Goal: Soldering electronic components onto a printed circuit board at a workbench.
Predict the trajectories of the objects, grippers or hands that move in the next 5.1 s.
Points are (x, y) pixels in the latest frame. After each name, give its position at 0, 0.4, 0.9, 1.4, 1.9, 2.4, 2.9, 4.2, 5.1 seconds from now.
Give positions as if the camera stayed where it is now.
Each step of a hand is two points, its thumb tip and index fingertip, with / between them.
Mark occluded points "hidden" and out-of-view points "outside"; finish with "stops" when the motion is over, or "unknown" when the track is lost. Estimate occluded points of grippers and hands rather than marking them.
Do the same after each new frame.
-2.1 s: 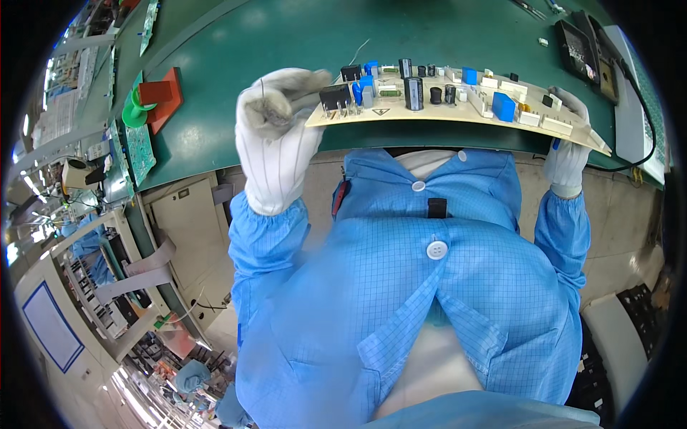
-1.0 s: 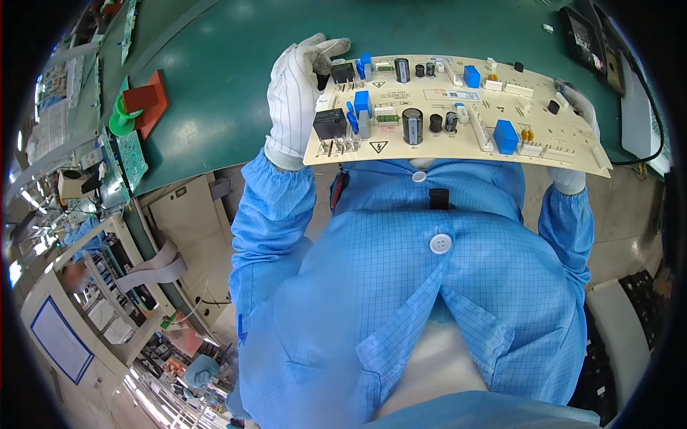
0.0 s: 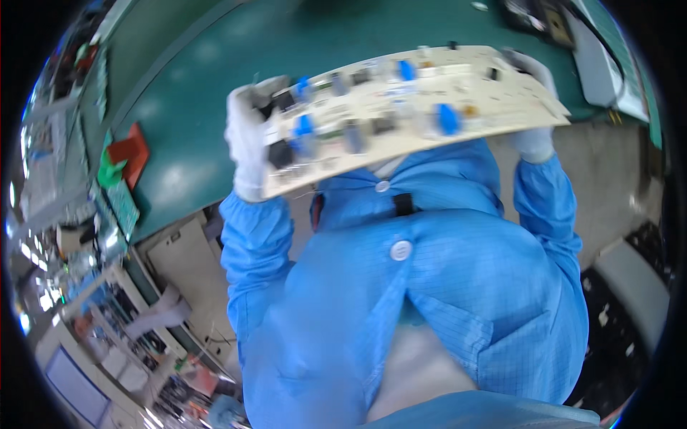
narrow cream and green circuit board: (413, 127) (430, 56) (221, 6) (128, 25) (174, 5) stops
narrow cream and green circuit board: (395, 78) (404, 42) hidden hidden hidden hidden hidden hidden hidden
wide green double circuit board panel: hidden hidden hidden hidden hidden outside (443, 74) (359, 57) (347, 70)
rotary encoder with blue shaft: hidden hidden hidden hidden hidden hidden hidden (575, 51) (419, 16)
rotary encoder with blue shaft: hidden hidden hidden hidden hidden hidden hidden (557, 37) (377, 67)
thin solder wire: hidden hidden hidden hidden hidden (284, 116) (266, 109) hidden (379, 36)
left hand: (293, 96)/(265, 84) (253, 94)/(226, 84) unknown
right hand: (507, 80)/(512, 54) (601, 65)/(597, 36) unknown

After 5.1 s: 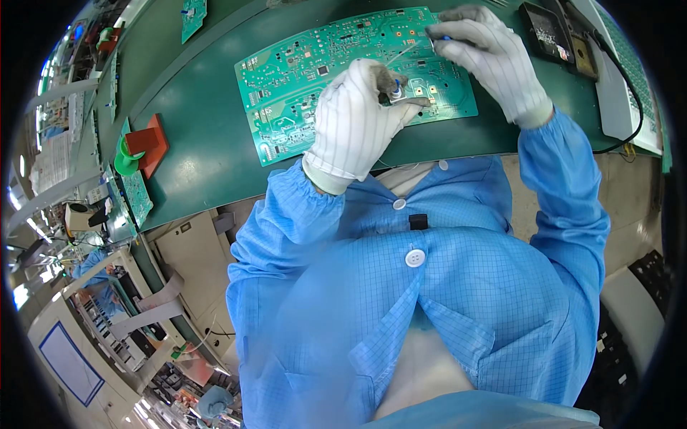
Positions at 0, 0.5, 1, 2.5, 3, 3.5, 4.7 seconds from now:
rotary encoder with blue shaft: (441, 39) (403, 29) hidden (417, 54) stops
rotary encoder with blue shaft: (396, 87) (381, 69) hidden (436, 121) stops
black soldering iron: (580, 21) (580, 21) hidden hidden (506, 132) (499, 111) (498, 109)
thin solder wire: (399, 56) (393, 43) (439, 56) hidden (383, 38) (429, 27) hidden
left hand: (421, 109)/(385, 78) (409, 82)/(383, 64) (416, 84)/(412, 68) (422, 114)/(407, 95) (356, 52)/(352, 47) (415, 11)/(400, 7) (430, 21)/(417, 18)
right hand: (444, 48)/(432, 35) (411, 36)/(412, 27) (410, 38)/(416, 25) unknown

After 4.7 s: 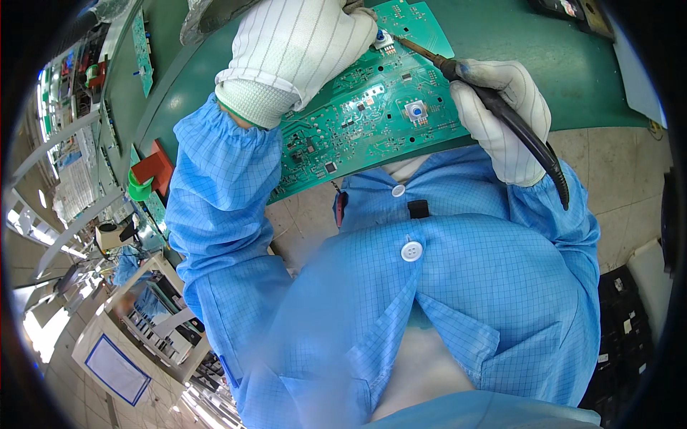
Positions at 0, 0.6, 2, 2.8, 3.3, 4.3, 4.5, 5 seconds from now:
rotary encoder with blue shaft: (382, 39) (386, 38) (379, 15) (379, 15) (383, 8) (384, 24) stops
black soldering iron: (479, 89) (480, 87) (409, 101) (415, 89) (402, 91) (488, 45) (488, 45) (495, 37)
thin solder wire: hidden (360, 12) (361, 26) (366, 23) outside (354, 43) (361, 40) (373, 47)
left hand: (356, 11)/(343, 10) (369, 32)/(349, 23) (342, 29)/(322, 34) (349, 36)/(333, 33) outside (335, 56)/(321, 57) (343, 53)/(329, 55) (350, 52)/(340, 50)
right hand: (455, 87)/(460, 67) (452, 88)/(460, 68) (396, 83)/(383, 70) (403, 72)/(390, 60) (401, 77)/(384, 58) (471, 43)/(474, 29) (469, 50)/(473, 35) (494, 48)/(485, 33)

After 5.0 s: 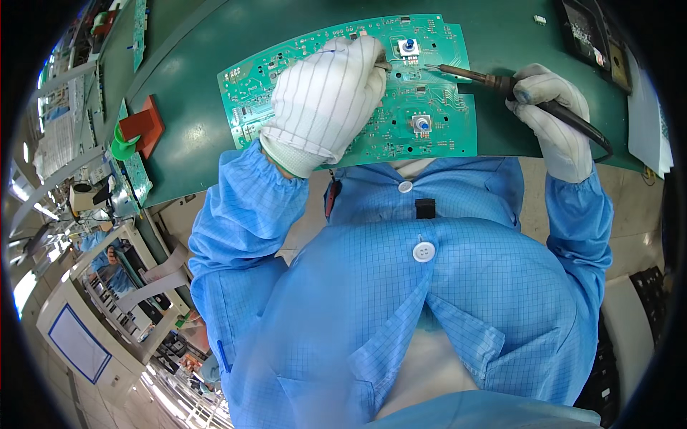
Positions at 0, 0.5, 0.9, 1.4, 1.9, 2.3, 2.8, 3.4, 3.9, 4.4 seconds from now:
black soldering iron: (524, 93) (517, 99) (514, 103) (510, 119) stops
thin solder wire: (401, 68) (400, 67) (404, 67) (399, 77) (409, 76) (406, 73) (408, 72) (410, 68) (414, 66) (416, 63)
left hand: (377, 66)/(367, 62) (378, 71)/(373, 58) (383, 71)/(379, 59) (374, 78)/(373, 70) (386, 79)/(382, 69) (377, 73)/(376, 66) (378, 71)/(377, 64) (387, 67)/(385, 60) (390, 65)/(387, 58) (393, 61)/(387, 54)
right hand: (519, 103)/(515, 86) (510, 122)/(510, 103) (507, 128)/(509, 109) (500, 139)/(506, 126) (503, 142)/(506, 125) (504, 144)/(505, 125) (502, 143)/(499, 124) (507, 146)/(500, 124) stops

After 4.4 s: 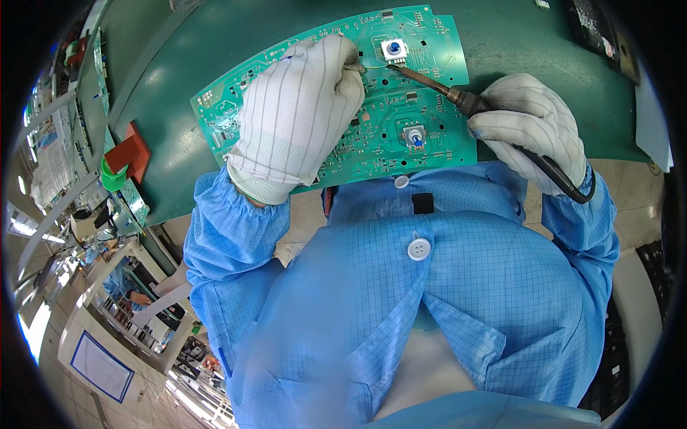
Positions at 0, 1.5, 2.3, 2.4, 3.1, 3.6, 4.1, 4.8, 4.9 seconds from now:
rotary encoder with blue shaft: (414, 136) (414, 136) (414, 136) (414, 136) (414, 136) (414, 136) (414, 136) (444, 38) (445, 38)
black soldering iron: (491, 115) (527, 97) (508, 116) (507, 117) (512, 114) (518, 111) (518, 112) (531, 109) (531, 108)
thin solder wire: (375, 66) (400, 86) (422, 27) (422, 28) (438, 29) (449, 28) (428, 3) (422, 14) (421, 14)
left hand: (349, 68)/(341, 61) (364, 102)/(371, 88) (397, 13)/(365, 9) (399, 13)/(366, 9) (420, 15)/(395, 2) (436, 13)/outside (375, 21)/(394, 1) (446, 42)/(383, 22) (440, 35)/(384, 20)
right hand: (486, 140)/(475, 122) (506, 90)/(527, 77) (490, 108)/(495, 110) (491, 107)/(497, 107) (498, 105)/(509, 99) (502, 102)/(515, 95) (503, 103)/(517, 95) (514, 100)/(522, 101) (515, 98)/(520, 102)

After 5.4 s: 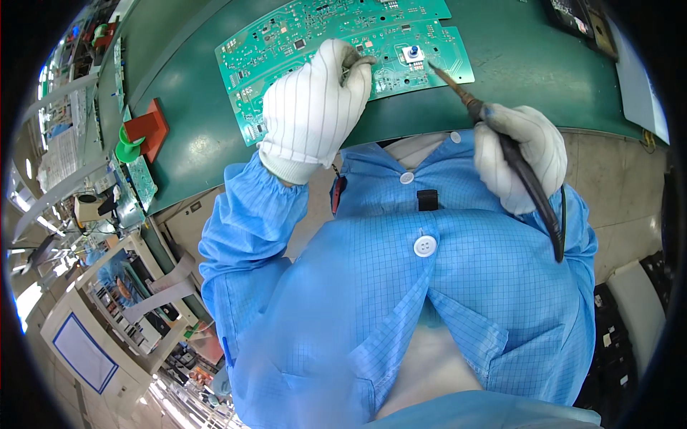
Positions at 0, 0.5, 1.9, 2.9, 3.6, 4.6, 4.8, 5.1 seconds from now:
black soldering iron: (498, 137) (434, 125) (434, 110) (531, 77) (530, 78) (528, 76) (524, 82) (525, 85)
thin solder wire: (386, 59) (391, 49) hidden (410, 5) (417, 52) stops
left hand: (366, 67)/(354, 63) (370, 53)/(353, 50) (396, 27)/(383, 24) (393, 31)/(383, 14) (394, 57)/(383, 56) (394, 53)/(383, 47) stops
right hand: (481, 123)/(486, 115) (430, 106)/(422, 96) (428, 94)/(424, 79) (510, 67)/(518, 56) (513, 73)/(514, 64) (526, 94)/(522, 79) (523, 100)/(520, 85) (519, 104)/(518, 90)

